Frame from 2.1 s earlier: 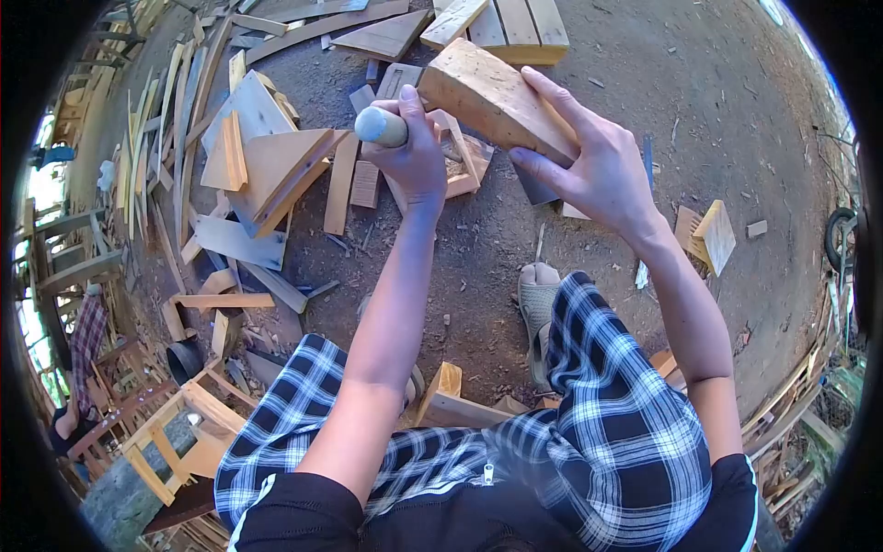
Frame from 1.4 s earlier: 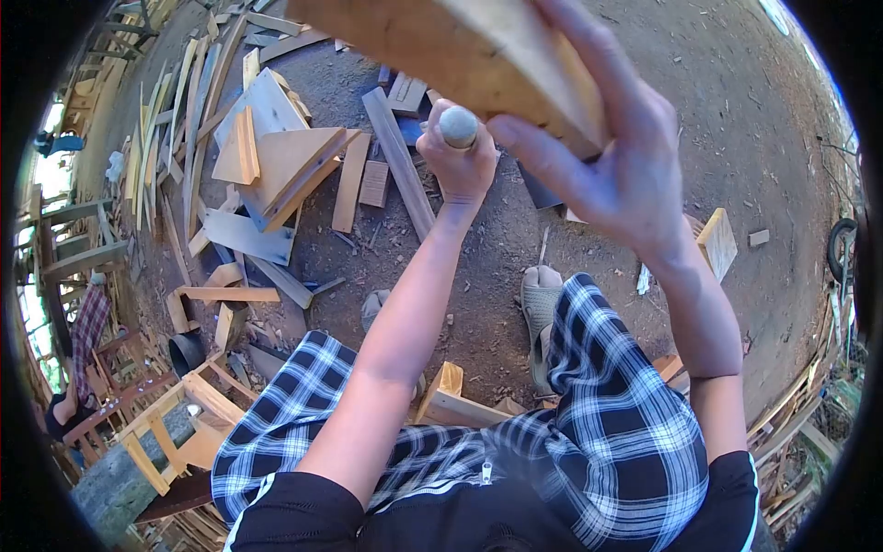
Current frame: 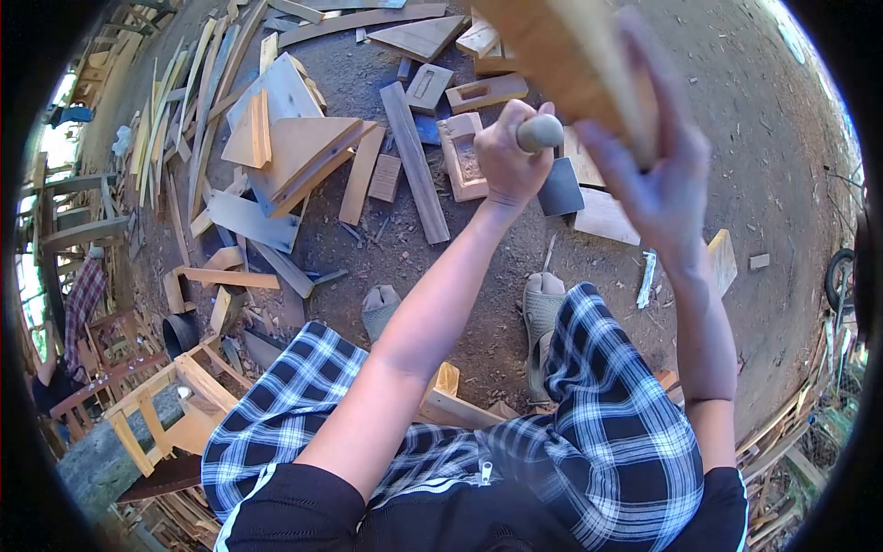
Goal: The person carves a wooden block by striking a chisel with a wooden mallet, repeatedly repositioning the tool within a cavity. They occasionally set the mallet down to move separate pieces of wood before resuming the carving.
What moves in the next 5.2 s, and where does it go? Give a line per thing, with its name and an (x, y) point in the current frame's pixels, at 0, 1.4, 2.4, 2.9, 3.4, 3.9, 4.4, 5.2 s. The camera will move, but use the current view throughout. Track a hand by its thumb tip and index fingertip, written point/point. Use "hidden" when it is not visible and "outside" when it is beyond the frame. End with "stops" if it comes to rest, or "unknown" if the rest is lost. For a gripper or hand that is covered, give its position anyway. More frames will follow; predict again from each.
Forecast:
wooden-handled chisel: (537, 134) hidden (396, 96) (453, 94) (420, 92) (388, 92) (470, 88) (344, 117)
wooden block mallet: (573, 62) (481, 78) (546, 91) (573, 61) (470, 66) (550, 69) (588, 10) (550, 70)
left hand: (551, 125)/(535, 124) (495, 77)/(483, 95) (420, 63)/(424, 86) (477, 69)/(471, 91) (500, 87)/(486, 84) (410, 60)/(415, 84) (490, 64)/(483, 84) (358, 82)/(364, 110)
right hand: (584, 127)/(617, 32) (515, 135)/(516, 35) (558, 146)/(581, 77) (546, 92)/outside (514, 117)/(507, 27) (561, 116)/(585, 54) (579, 56)/outside (563, 109)/(584, 57)

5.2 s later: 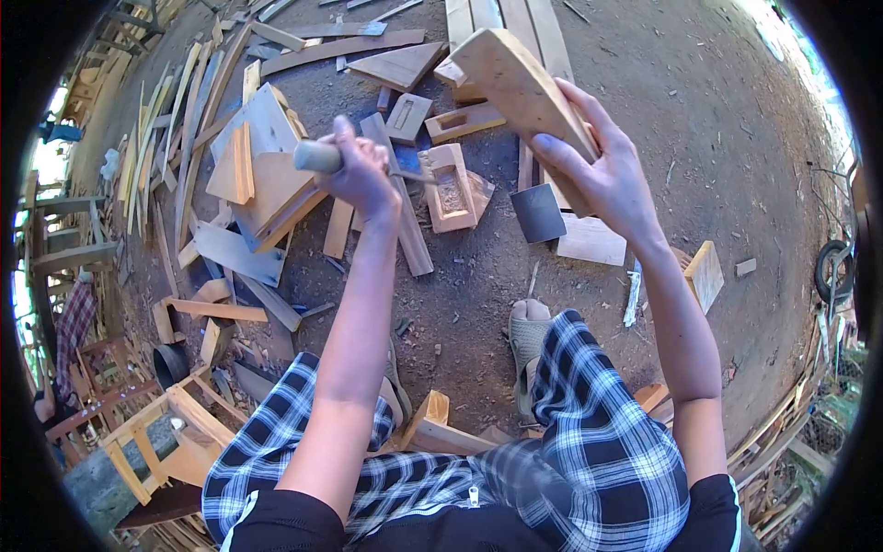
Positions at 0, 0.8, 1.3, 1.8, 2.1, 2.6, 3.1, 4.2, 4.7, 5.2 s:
wooden-handled chisel: (323, 157) (440, 119) (422, 127) (237, 110) (178, 75) (363, 44) (422, 97) (410, 105) (487, 129) (452, 120)
wooden block mallet: (526, 103) (567, 107) (479, 98) (589, 210) (583, 228) (585, 226) (585, 225) (584, 226) (527, 72) (504, 116)
left hand: (335, 121)/(343, 149) (467, 102)/(459, 116) (441, 113)/(435, 109) (257, 76)/(268, 104) (207, 21)/(210, 72) (415, 31)/(400, 68) (457, 87)/(448, 108) (441, 85)/(438, 109) (511, 131)/(493, 130) (481, 109)/(471, 113)
right hand: (539, 144)/(561, 86) (551, 65)/outside (512, 158)/(521, 60) (591, 248)/(614, 205) (582, 262)/(611, 217) (589, 260)/(609, 214) (590, 260)/(608, 215) (588, 256)/(606, 215) (527, 154)/(549, 50) (516, 181)/(542, 75)

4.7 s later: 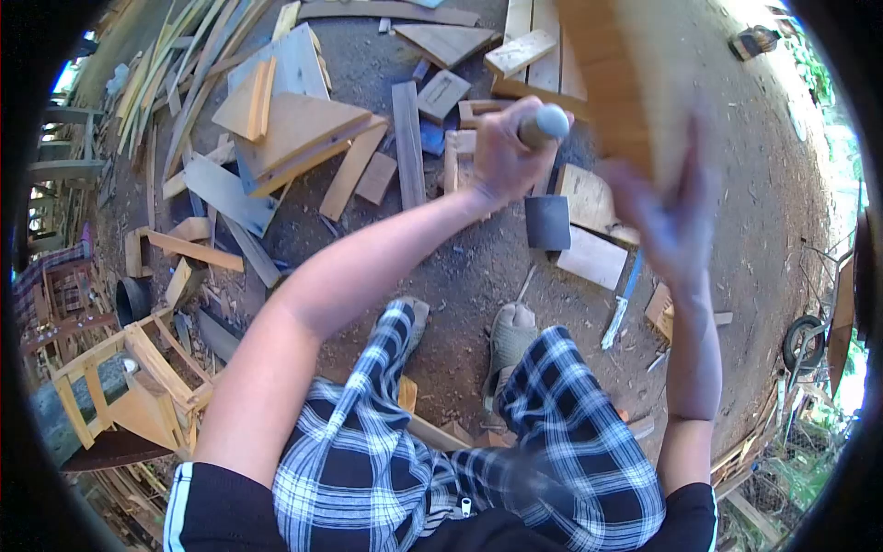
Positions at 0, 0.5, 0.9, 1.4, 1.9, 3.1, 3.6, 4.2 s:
wooden-handled chisel: (542, 127) (511, 108) (405, 106) (453, 165) (436, 123) (471, 69) (515, 87) (394, 65)
wooden block mallet: (628, 90) (582, 121) (545, 191) (528, 162) (555, 163) (594, 126) (564, 64) (605, 121)
wooden block with carved cavity: (461, 163) (461, 163) (461, 163) (476, 156) (482, 162) stops
left hand: (566, 136)/(547, 129) (544, 106)/(532, 107) (436, 117)/(429, 122) (472, 176)/(456, 172) (464, 127)/(458, 122) (511, 57)/(496, 85) (542, 92)/(533, 79) (427, 39)/(433, 64)
right hand: (605, 164)/(650, 78) (577, 186)/(625, 96) (539, 205)/(534, 203) (524, 171)/(521, 173) (546, 178)/(549, 174) (580, 156)/(592, 142) (565, 107)/(606, 71) (608, 138)/(607, 125)

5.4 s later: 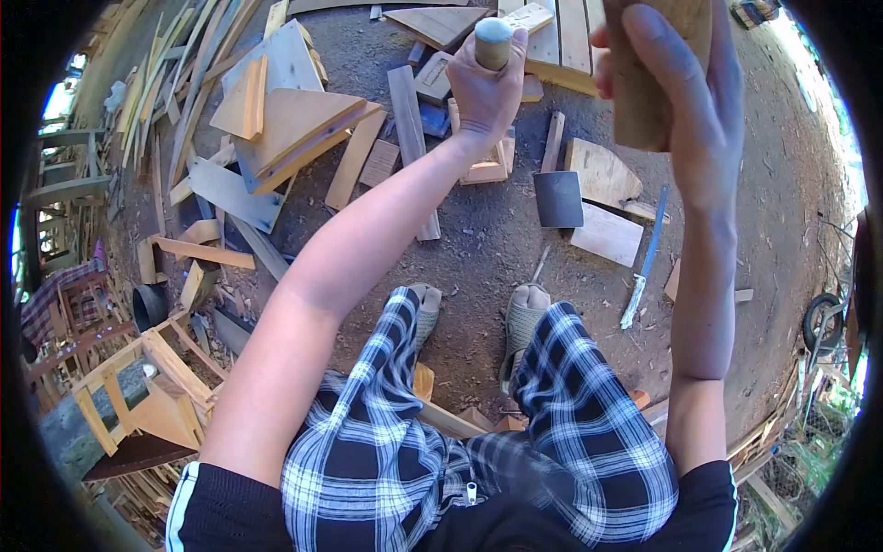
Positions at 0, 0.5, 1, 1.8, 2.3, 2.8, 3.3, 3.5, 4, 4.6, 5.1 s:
wooden-handled chisel: (493, 46) (534, 77) (404, 37) (490, 59) (555, 110) (409, 37) (464, 43) (506, 60) (503, 80) (637, 53) (785, 66)
wooden block mallet: (651, 66) (578, 47) (592, 87) (644, 85) (676, 75) (626, 99) (604, 96) (718, 74) (544, 46) (552, 100) (740, 32)
left hand: (527, 39)/(513, 42) (565, 73)/(551, 71) (457, 28)/(453, 43) (530, 51)/(520, 70) (577, 110)/(563, 110) (453, 20)/(445, 40) (506, 35)/(493, 56) (539, 52)/(527, 62) (547, 68)/(534, 74) (563, 107)/(546, 57) (586, 135)/(570, 96)
right hand: (649, 11)/outside (585, 101)/(632, 2) (592, 133)/(626, 71) (644, 118)/(651, 61) (658, 125)/(708, 40) (620, 146)/(657, 78) (608, 142)/(645, 75) (692, 85)/(705, 15) (567, 108)/(589, 34) (583, 209)/(561, 97) (690, 77)/(739, 35)

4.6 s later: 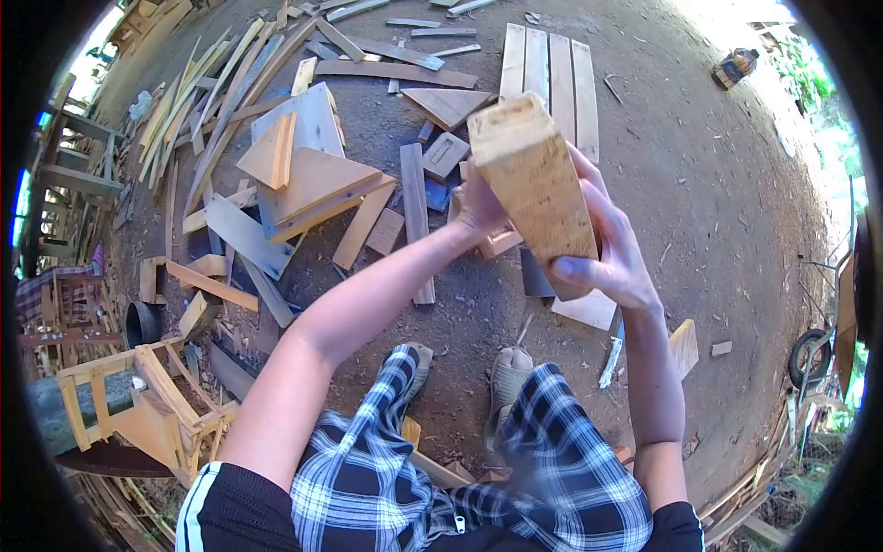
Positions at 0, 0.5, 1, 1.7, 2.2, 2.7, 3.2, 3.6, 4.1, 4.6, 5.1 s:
wooden-handled chisel: (604, 147) (723, 136) (699, 65) (654, 68) (654, 79) (611, 86) (573, 96) (577, 99) (578, 101) (647, 132) (622, 134)
wooden block mallet: (535, 190) (686, 117) (611, 47) (565, 59) (566, 77) (523, 83) (490, 101) (498, 102) (499, 103) (598, 115) (555, 121)
wooden block with carved cavity: (497, 235) (497, 235) (497, 235) (497, 235) (497, 235) (497, 235) (497, 235) (497, 235) (497, 235) (490, 198) (486, 221)
left hand: (547, 191)/(536, 147) (563, 215)/(552, 183) (634, 360)/(648, 402) (621, 350)/(631, 377) (621, 350)/(631, 384) (609, 344)/(617, 378) (600, 342)/(610, 375) (602, 342)/(617, 375) (594, 341)/(609, 376) (509, 259)/(531, 236) (502, 233)/(509, 193)
right hand: (554, 272)/(543, 187) (641, 164)/(687, 119) (570, 108)/(645, 52) (533, 121)/(616, 57) (535, 129)/(616, 69) (510, 144)/(574, 85) (497, 158)/(536, 99) (499, 153)/(548, 97) (499, 155)/(544, 104) (566, 159)/(619, 127) (541, 185)/(592, 135)

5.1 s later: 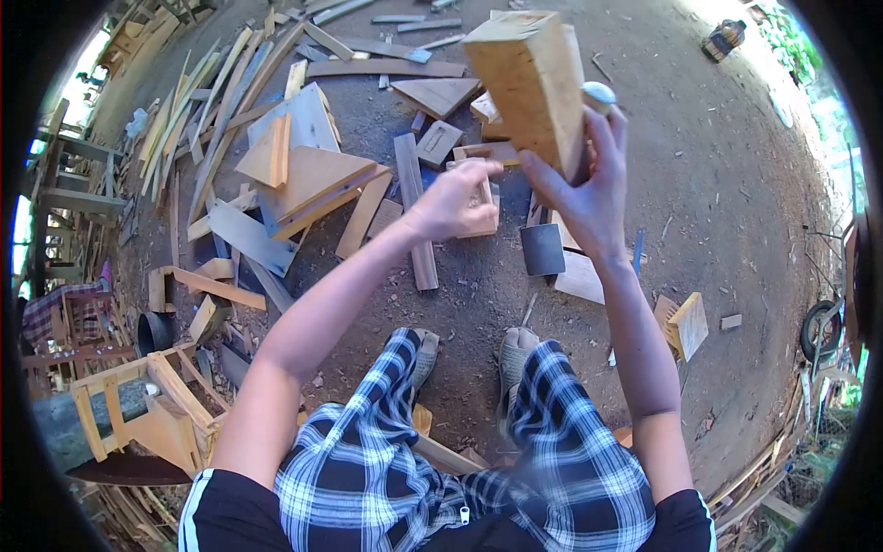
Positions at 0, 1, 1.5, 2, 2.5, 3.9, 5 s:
wooden-handled chisel: (597, 99) (453, 105) (469, 132) (444, 119) (454, 125) (400, 127) (443, 125)
wooden block mallet: (531, 94) (577, 118) (598, 176) (598, 189) (586, 193) (584, 163) (586, 173)
left hand: (495, 211)/(500, 172) (496, 106)/(485, 126) (502, 120)/(492, 141) (478, 103)/(475, 118) (486, 111)/(479, 125) (428, 101)/(427, 133) (470, 105)/(464, 127)
right hand: (523, 155)/(570, 104) (587, 165)/(586, 117) (591, 199)/(592, 178) (595, 206)/(592, 196) (582, 210)/(582, 199) (574, 194)/(602, 153) (578, 187)/(587, 174)

